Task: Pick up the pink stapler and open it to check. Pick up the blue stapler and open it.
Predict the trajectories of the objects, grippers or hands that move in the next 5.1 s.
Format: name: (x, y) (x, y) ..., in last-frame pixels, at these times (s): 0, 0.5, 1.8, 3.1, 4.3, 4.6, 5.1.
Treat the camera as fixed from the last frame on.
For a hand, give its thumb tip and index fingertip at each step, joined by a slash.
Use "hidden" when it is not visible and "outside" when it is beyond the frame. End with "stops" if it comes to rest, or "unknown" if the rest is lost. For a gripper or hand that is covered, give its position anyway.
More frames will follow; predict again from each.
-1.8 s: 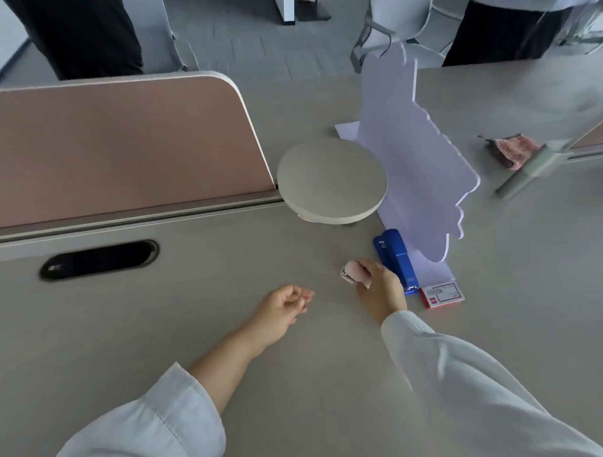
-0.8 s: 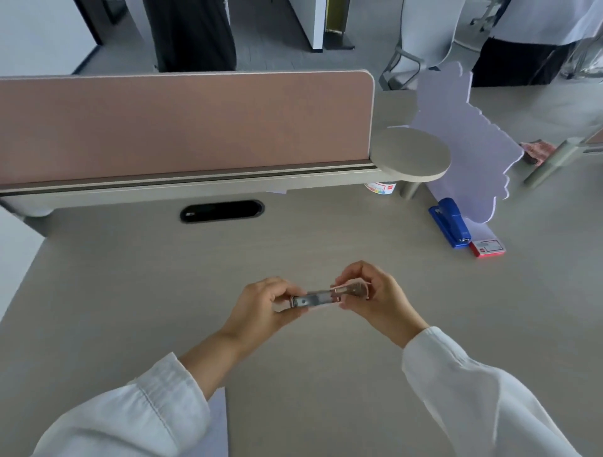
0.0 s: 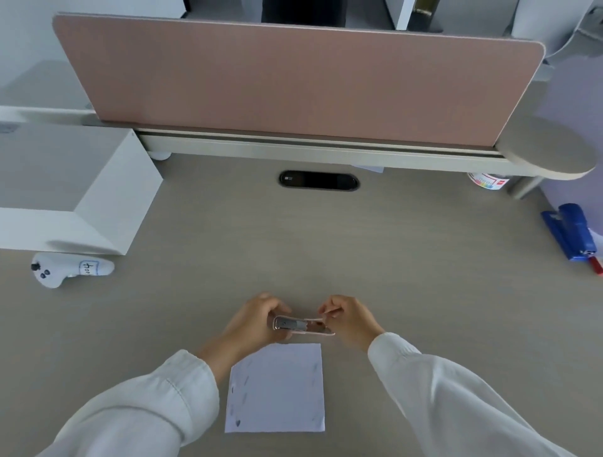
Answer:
blue stapler: (569, 232) (569, 232) (542, 232) (422, 246) (515, 256) (539, 252) (539, 258)
left hand: (291, 332)/(293, 316) (434, 286)/(433, 274) (523, 230)/(518, 210) (388, 256)/(390, 254) (520, 245)/(536, 259) (547, 245)/(558, 252) (562, 253)/(555, 260)
right hand: (329, 317)/(317, 315) (476, 290)/(474, 275) (564, 241)/(560, 214) (464, 221)/(468, 209) (565, 228)/(542, 224) outside (599, 268)/outside

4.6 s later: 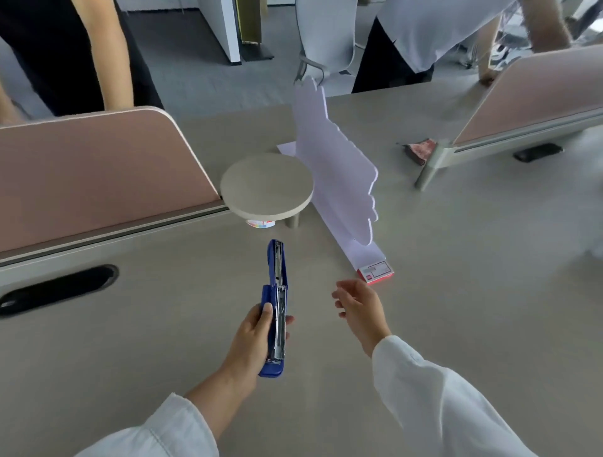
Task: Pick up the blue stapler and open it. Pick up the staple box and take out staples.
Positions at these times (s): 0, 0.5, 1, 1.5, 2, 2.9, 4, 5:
blue stapler: (275, 308) (296, 297) (138, 391) outside outside outside outside outside
red and white staple box: (376, 272) (373, 272) (260, 333) outside outside outside outside outside
left hand: (271, 303)/(286, 305) (299, 299)/(303, 304) (167, 388)/(174, 375) outside outside outside (10, 450)/(41, 424) outside
right hand: (340, 292)/(335, 287) (363, 281)/(376, 276) (244, 351)/(268, 311) outside/(60, 456) outside outside outside outside

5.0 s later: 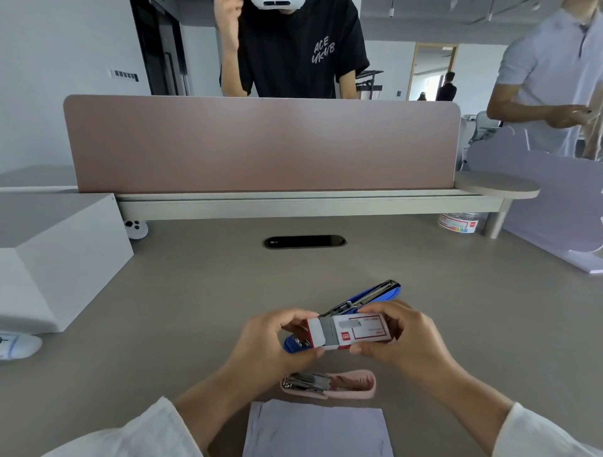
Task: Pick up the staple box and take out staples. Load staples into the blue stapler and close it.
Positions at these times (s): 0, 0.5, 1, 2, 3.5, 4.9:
red and white staple box: (351, 331) (354, 320) (350, 322) (308, 301) (286, 310) (280, 322)
left hand: (324, 350)/(328, 318) (314, 344)/(312, 312) (319, 343)/(315, 317) (283, 318)/(279, 293) (253, 324)/(253, 302) (277, 344)/(273, 312)
right hand: (347, 353)/(354, 312) (357, 342)/(367, 302) (344, 323)/(338, 295) (334, 330)/(325, 331) (317, 377)/(306, 383) (284, 307)/(285, 317)

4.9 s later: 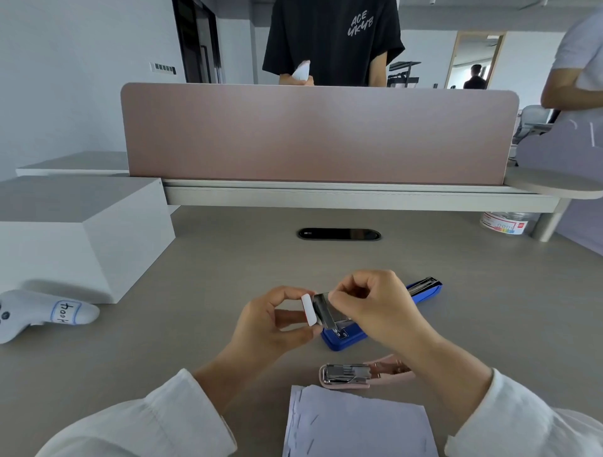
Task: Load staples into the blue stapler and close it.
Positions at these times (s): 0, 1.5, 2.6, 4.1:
red and white staple box: (322, 310) (310, 283) (309, 284) (322, 302)
strip of staples: hidden (364, 304) (355, 314) hidden
left hand: (318, 331)/(316, 300) (281, 295)/(281, 280) (282, 294)/(282, 278) (298, 303)/(296, 302)
right hand: (328, 295)/(330, 305) (370, 304)/(355, 286) (365, 303)/(350, 277) (338, 310)/(328, 270)

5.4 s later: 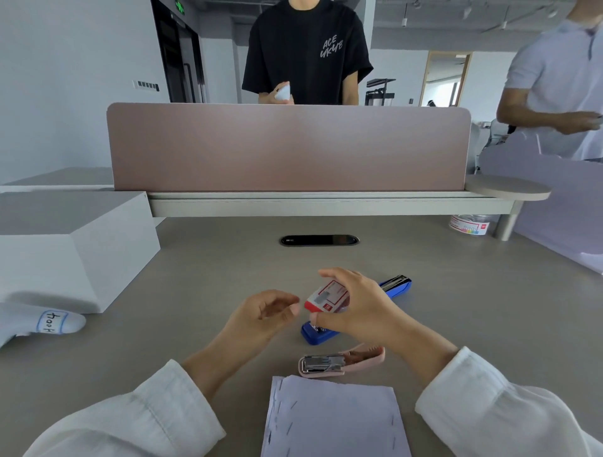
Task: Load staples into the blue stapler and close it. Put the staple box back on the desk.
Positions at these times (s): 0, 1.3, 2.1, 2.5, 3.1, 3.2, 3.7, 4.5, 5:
blue stapler: (330, 327) (345, 292) (341, 307) (396, 286) (535, 257) (545, 255) (554, 253) (570, 250) (579, 237)
red and white staple box: (328, 298) (400, 316) (397, 312) (488, 296) outside outside outside outside outside
left hand: (299, 305)/(303, 299) (320, 304)/(315, 297) (328, 314)/(324, 298) (363, 299)/(380, 279) (476, 283)/(500, 261) (487, 280)/(510, 258) (498, 279)/(519, 256) (505, 278)/(521, 257) (505, 258)/(523, 241)
right hand: (307, 312)/(315, 268) (374, 266)/(369, 245) (385, 317)/(400, 291) (468, 303)/(492, 295) outside outside outside outside (538, 266)/(528, 243)

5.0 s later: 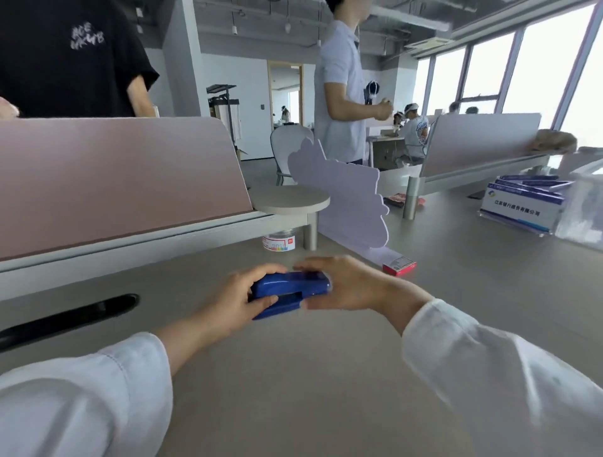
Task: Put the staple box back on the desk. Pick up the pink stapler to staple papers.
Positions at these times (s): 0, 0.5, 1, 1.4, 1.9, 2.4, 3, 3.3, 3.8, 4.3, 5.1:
small pink stapler: outside outside outside outside outside outside outside outside outside outside (149, 437)
blue stapler: (287, 291) hidden outside hidden hidden hidden hidden hidden hidden hidden hidden
left hand: (274, 299)/(288, 274) outside/(90, 438) outside outside outside outside outside outside outside outside unknown
right hand: (300, 303)/(295, 274) outside outside outside outside outside outside outside outside outside (105, 435)/outside

